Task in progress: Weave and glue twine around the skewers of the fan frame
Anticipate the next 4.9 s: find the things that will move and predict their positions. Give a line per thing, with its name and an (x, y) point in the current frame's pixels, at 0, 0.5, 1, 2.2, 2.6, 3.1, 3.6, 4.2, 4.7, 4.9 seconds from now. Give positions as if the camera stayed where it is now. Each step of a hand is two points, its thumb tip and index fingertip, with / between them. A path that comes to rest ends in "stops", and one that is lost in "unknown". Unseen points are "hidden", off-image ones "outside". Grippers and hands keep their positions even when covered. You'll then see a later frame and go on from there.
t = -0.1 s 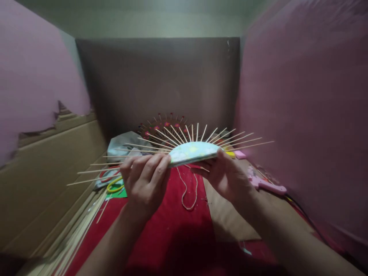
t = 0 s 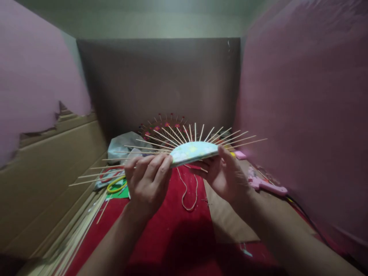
fan frame of skewers with pale half-circle base: (194, 152) (190, 150) (176, 143) (181, 153) (183, 155) (186, 157) (186, 159) (186, 158) (185, 157) (180, 154)
length of beige twine: (189, 196) (189, 196) (188, 199) (198, 177) (200, 178) (200, 180) (200, 180) (199, 180) (199, 180) (200, 177)
left hand: (169, 166)/(173, 158) (169, 165)/(171, 156) (155, 159)/(155, 151) (161, 168)/(163, 161) (164, 170)/(166, 162) (167, 171)/(170, 164) (168, 172)/(170, 165) (167, 173)/(169, 164) (166, 171)/(168, 164) (160, 167)/(162, 161)
right hand: (219, 145)/(204, 146) (204, 149)/(196, 149) (173, 166)/(176, 162) (201, 151)/(204, 152) (202, 153)/(206, 153) (203, 153)/(209, 155) (203, 151)/(209, 155) (206, 155)/(208, 155) (207, 155)/(207, 154) (208, 155)/(209, 152)

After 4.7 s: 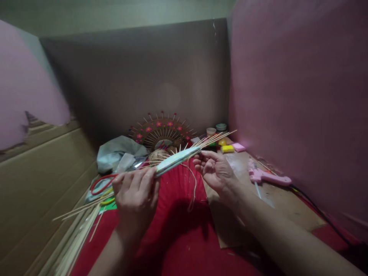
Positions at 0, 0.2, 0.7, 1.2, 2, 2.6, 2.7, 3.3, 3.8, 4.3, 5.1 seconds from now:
fan frame of skewers with pale half-circle base: (177, 159) (171, 157) (167, 154) (176, 156) (199, 153) (200, 158) (200, 158) (199, 157) (197, 160) (208, 157) (199, 160)
left hand: (157, 178)/(158, 169) (150, 175)/(151, 168) (140, 176)/(141, 168) (154, 171)/(153, 157) (197, 158)/(198, 160) (198, 158)/(200, 161) (198, 158)/(200, 161) (197, 158)/(199, 162) (191, 158)/(194, 154) (204, 154)/(206, 159) (191, 146)/(191, 140)
right hand: (201, 154)/(201, 153) (202, 155)/(203, 151) (205, 159)/(196, 140) (203, 144)/(199, 146) (209, 148)/(208, 149) (215, 155)/(214, 154) (216, 155)/(216, 157) (217, 154)/(214, 158) (216, 153)/(215, 159) (219, 153)/(219, 155) (218, 151)/(222, 157)

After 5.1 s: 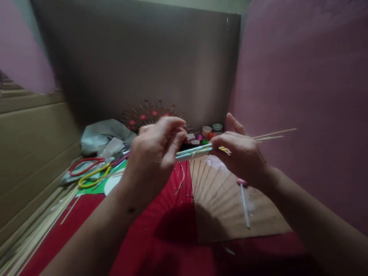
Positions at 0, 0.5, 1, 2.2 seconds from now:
length of beige twine: (183, 174) (178, 167) (162, 170) (168, 170)
left hand: (185, 136)/(187, 130) (194, 187)/(191, 181) (156, 163)/(156, 163) (164, 163)/(167, 166)
right hand: (212, 147)/(215, 153) (211, 144)/(202, 130) (211, 146)/(203, 144) (213, 147)/(204, 141)

